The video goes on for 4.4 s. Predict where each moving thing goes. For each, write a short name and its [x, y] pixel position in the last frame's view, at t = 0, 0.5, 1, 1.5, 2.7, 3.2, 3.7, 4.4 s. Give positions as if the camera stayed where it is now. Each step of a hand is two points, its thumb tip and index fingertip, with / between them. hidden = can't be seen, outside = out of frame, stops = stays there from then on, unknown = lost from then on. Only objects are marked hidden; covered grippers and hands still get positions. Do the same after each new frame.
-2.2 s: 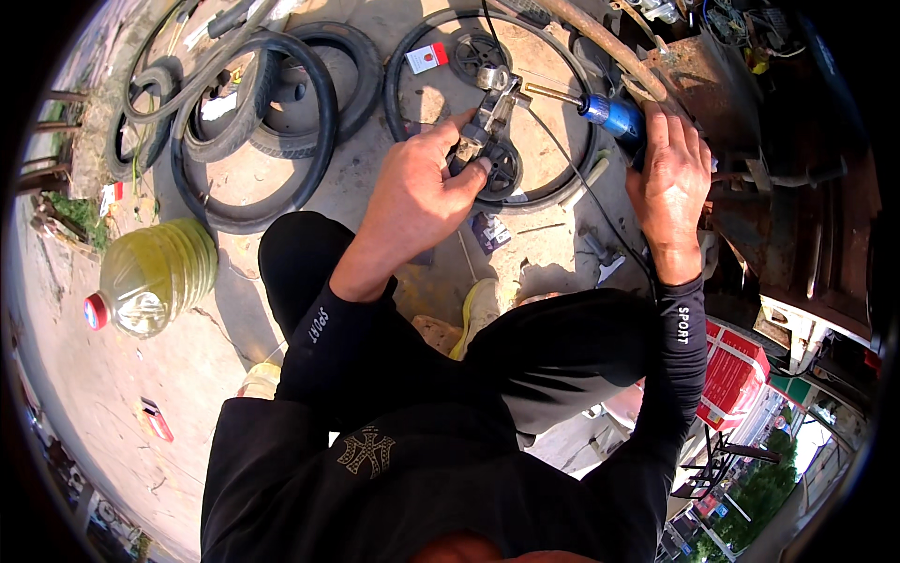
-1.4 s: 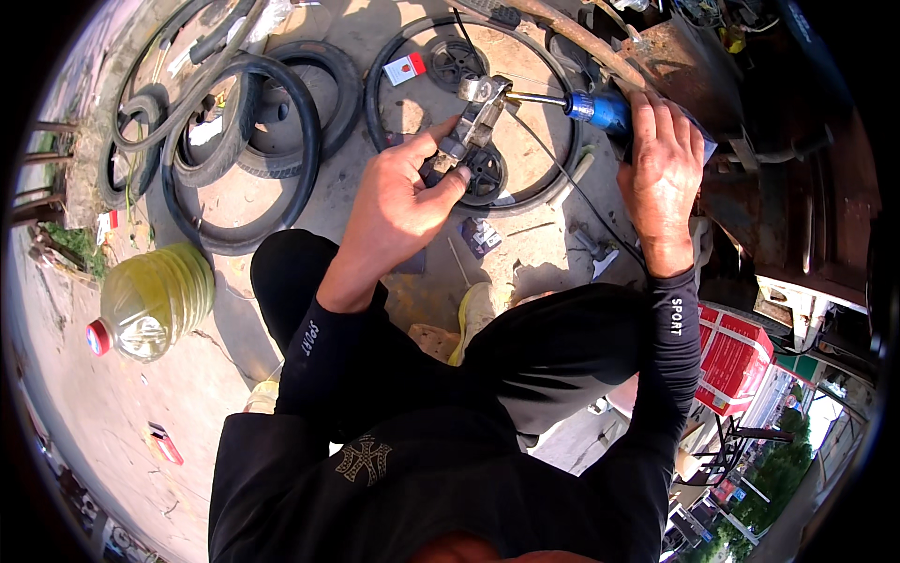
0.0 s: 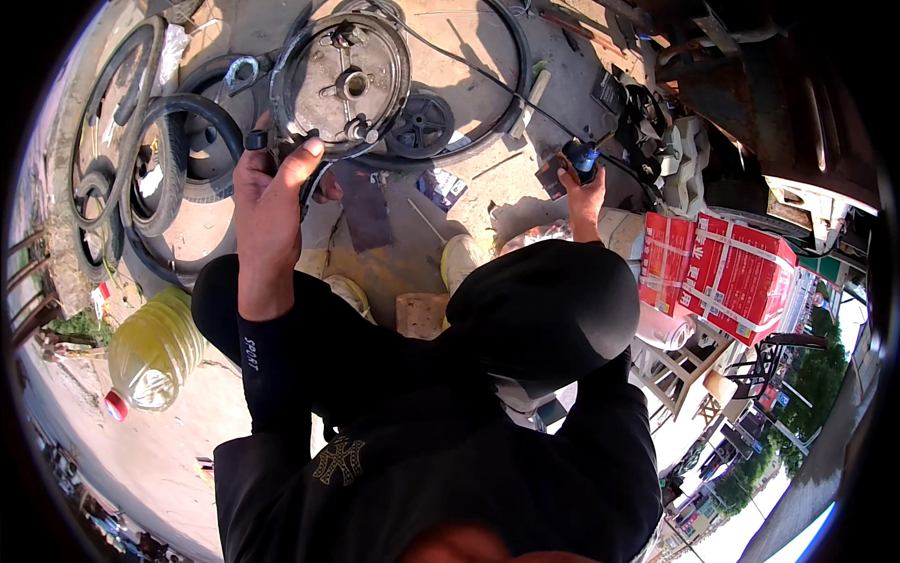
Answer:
round metal drum brake plate: [342, 84] [378, 84] [424, 122] [433, 98] [411, 118] [455, 87] [419, 111] [417, 83]
blue oil bottle with nozzle: [581, 158] [553, 190] [546, 184] stops
left hand: [315, 142]/[299, 109] [348, 137]/[333, 107] [438, 143]/[435, 115] [430, 139]/[423, 96] [426, 145]/[419, 96] [441, 132]/[431, 88] [425, 138]/[417, 86] [406, 135]/[402, 121]
right hand: [557, 168]/[582, 157] [536, 203]/[554, 193] [405, 91]/[425, 54] [455, 1]/[460, 6] [395, 42]/[406, 34] outside [408, 62]/[410, 45] outside/[440, 5]

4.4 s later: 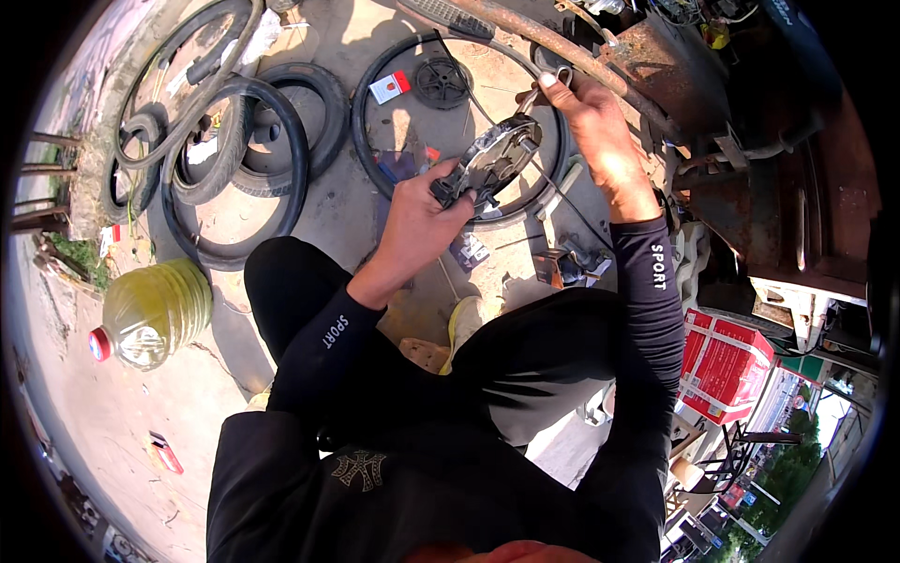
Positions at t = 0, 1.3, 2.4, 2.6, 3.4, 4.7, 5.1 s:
round metal drum brake plate: [495, 158] [490, 169] [493, 166] [456, 179] [344, 133] [139, 205] [191, 138]
crumpled white tissue: [201, 151] [201, 151] [201, 151] [201, 151] [201, 151] [207, 127] [230, 117]
left hand: [472, 196]/[470, 183] [470, 192]/[471, 175] [470, 195]/[473, 182] [469, 195]/[472, 182] [358, 166]/[349, 139] [147, 216]/[155, 215] [199, 174]/[207, 163]
right hand: [532, 91]/[531, 101] [491, 102]/[508, 102] [525, 97]/[532, 104] [468, 111]/[490, 106] [278, 83]/[296, 71] [221, 129]/[215, 124] [306, 212]/[309, 204]

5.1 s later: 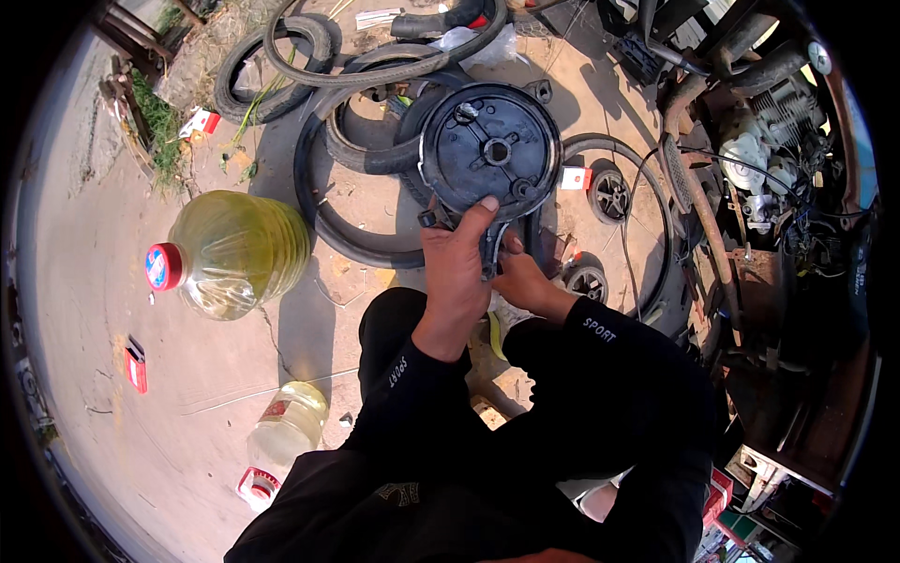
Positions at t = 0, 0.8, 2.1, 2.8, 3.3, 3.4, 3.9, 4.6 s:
round metal drum brake plate: [491, 149] [617, 252] [597, 249] [606, 252] [604, 255] [611, 256] [602, 262] [605, 266]
crumpled white tissue: [458, 119] [655, 241] [628, 282] [655, 262] [619, 274] [638, 276] [638, 243] [632, 263]
left hand: [485, 199]/[488, 189] [602, 279]/[597, 260] [578, 279]/[573, 257] [593, 282]/[590, 258] [589, 283]/[593, 266] [595, 289]/[598, 273] [597, 292]/[599, 281] [591, 298]/[594, 284]
right hand: [484, 263]/[484, 254] [652, 264]/[658, 244] [638, 285]/[642, 275] [641, 274]/[646, 265] [622, 279]/[626, 272] [632, 284]/[641, 274] [627, 263]/[634, 255] [629, 278]/[632, 270]

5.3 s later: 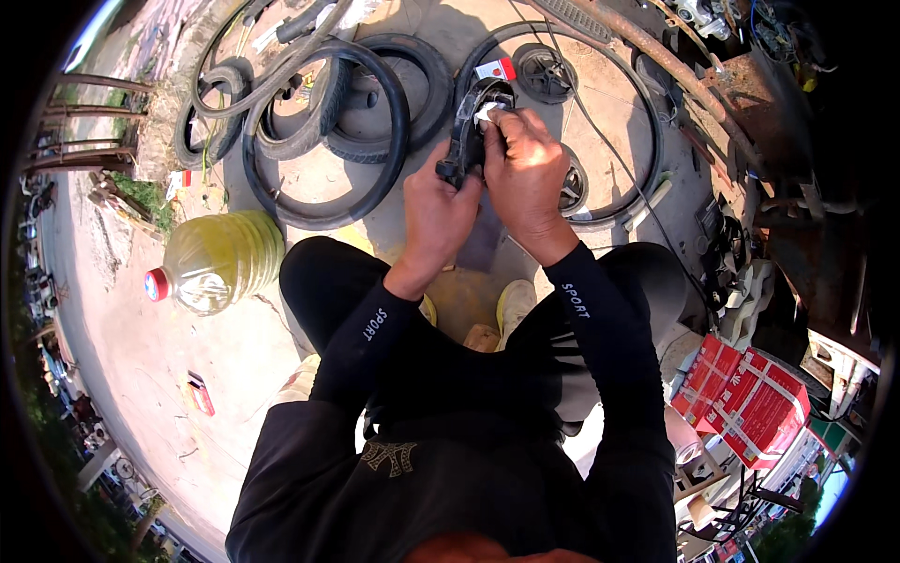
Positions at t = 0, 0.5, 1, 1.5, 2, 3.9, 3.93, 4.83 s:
round metal drum brake plate: [474, 127] [485, 124] [490, 119] [496, 132] [495, 135] [478, 117] [476, 114] [503, 137]
crumpled white tissue: [488, 113] [498, 115] [558, 116] [517, 120] [522, 112] [581, 88] [610, 87] [526, 104]
left hand: [478, 170]/[474, 151] [482, 168]/[480, 138] [482, 165]/[478, 148] [481, 174]/[479, 142] [476, 176]/[474, 139] [461, 157]/[461, 136] [456, 154]/[457, 133] [485, 172]/[488, 150]
right hand: [492, 127]/[492, 117] [505, 128]/[505, 112] [567, 124]/[571, 117] [538, 130]/[531, 108] [527, 116]/[531, 108] [586, 92]/[592, 92] [613, 94]/[617, 93] [546, 127]/[538, 108]

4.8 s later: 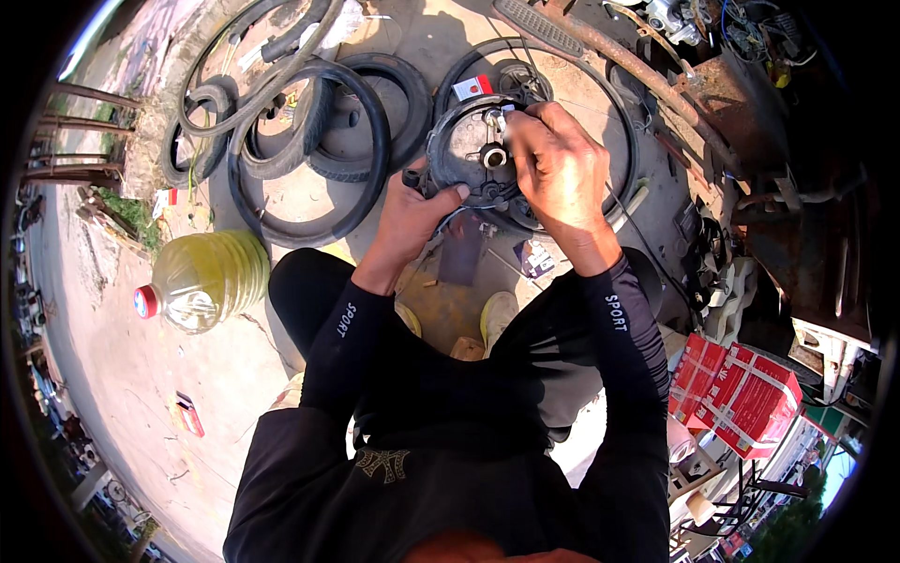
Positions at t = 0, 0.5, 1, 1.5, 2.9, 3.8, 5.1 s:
round metal drum brake plate: [481, 152] [484, 157] [474, 159] [471, 143] [479, 133] [496, 132] [478, 142]
crumpled white tissue: [502, 120] [505, 124] [499, 122] [510, 149] [544, 111] [490, 138] hidden
left hand: [464, 187]/[467, 165] [467, 190]/[468, 166] [456, 194]/[457, 167] [449, 180]/[449, 155] [462, 170]/[462, 154] [489, 174]/[486, 174] [472, 188]/[467, 164]
right hand: [521, 142]/[513, 123] [517, 129]/[519, 112] [518, 153]/[508, 122] [521, 178]/[517, 156] [546, 129]/[552, 119] [505, 156]/[503, 144] [496, 147]/[496, 136]

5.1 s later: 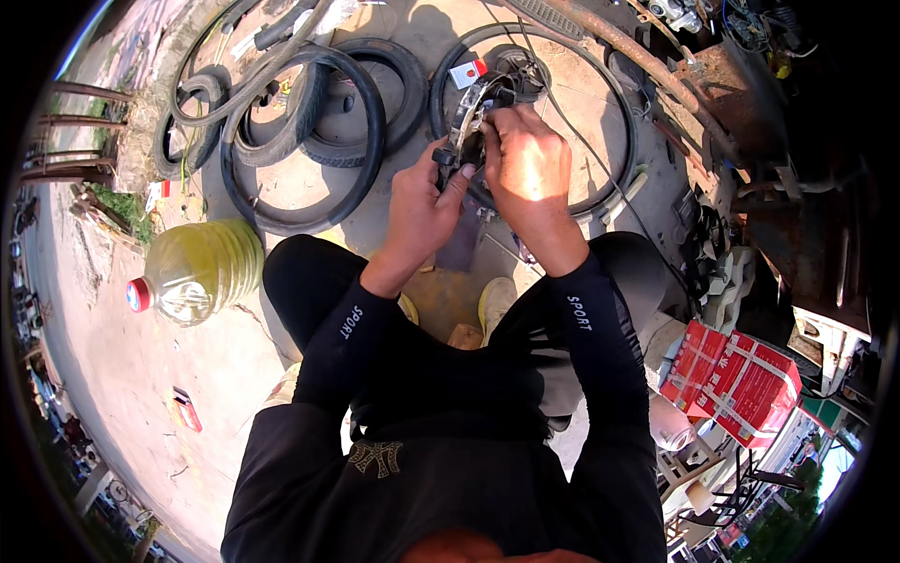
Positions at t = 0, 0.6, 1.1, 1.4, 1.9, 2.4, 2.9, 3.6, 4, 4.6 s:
round metal drum brake plate: [475, 124] [459, 121] [429, 91] [478, 91] [472, 96] [479, 124] [476, 125] [439, 153] [470, 137] [506, 131]
blue oil bottle with nozzle: hidden hidden hidden hidden hidden hidden hidden [616, 269] [620, 271] [644, 170]
left hand: [471, 170]/[464, 146] [459, 150]/[458, 150] [419, 159]/[423, 116] [464, 161]/[472, 121] [469, 142]/[477, 145] [467, 168]/[459, 152] [447, 173]/[436, 153] [421, 181]/[410, 170] [445, 167]/[432, 156] [467, 162]/[459, 143]
right hand: [495, 128]/[494, 117] [543, 101]/[544, 98] [527, 79]/[522, 100] [472, 165]/[471, 169] [493, 170]/[482, 173] [535, 97]/[551, 76] [549, 83]/[536, 110] [579, 294]/[609, 299] [603, 273]/[621, 274] [654, 208]/[675, 161]

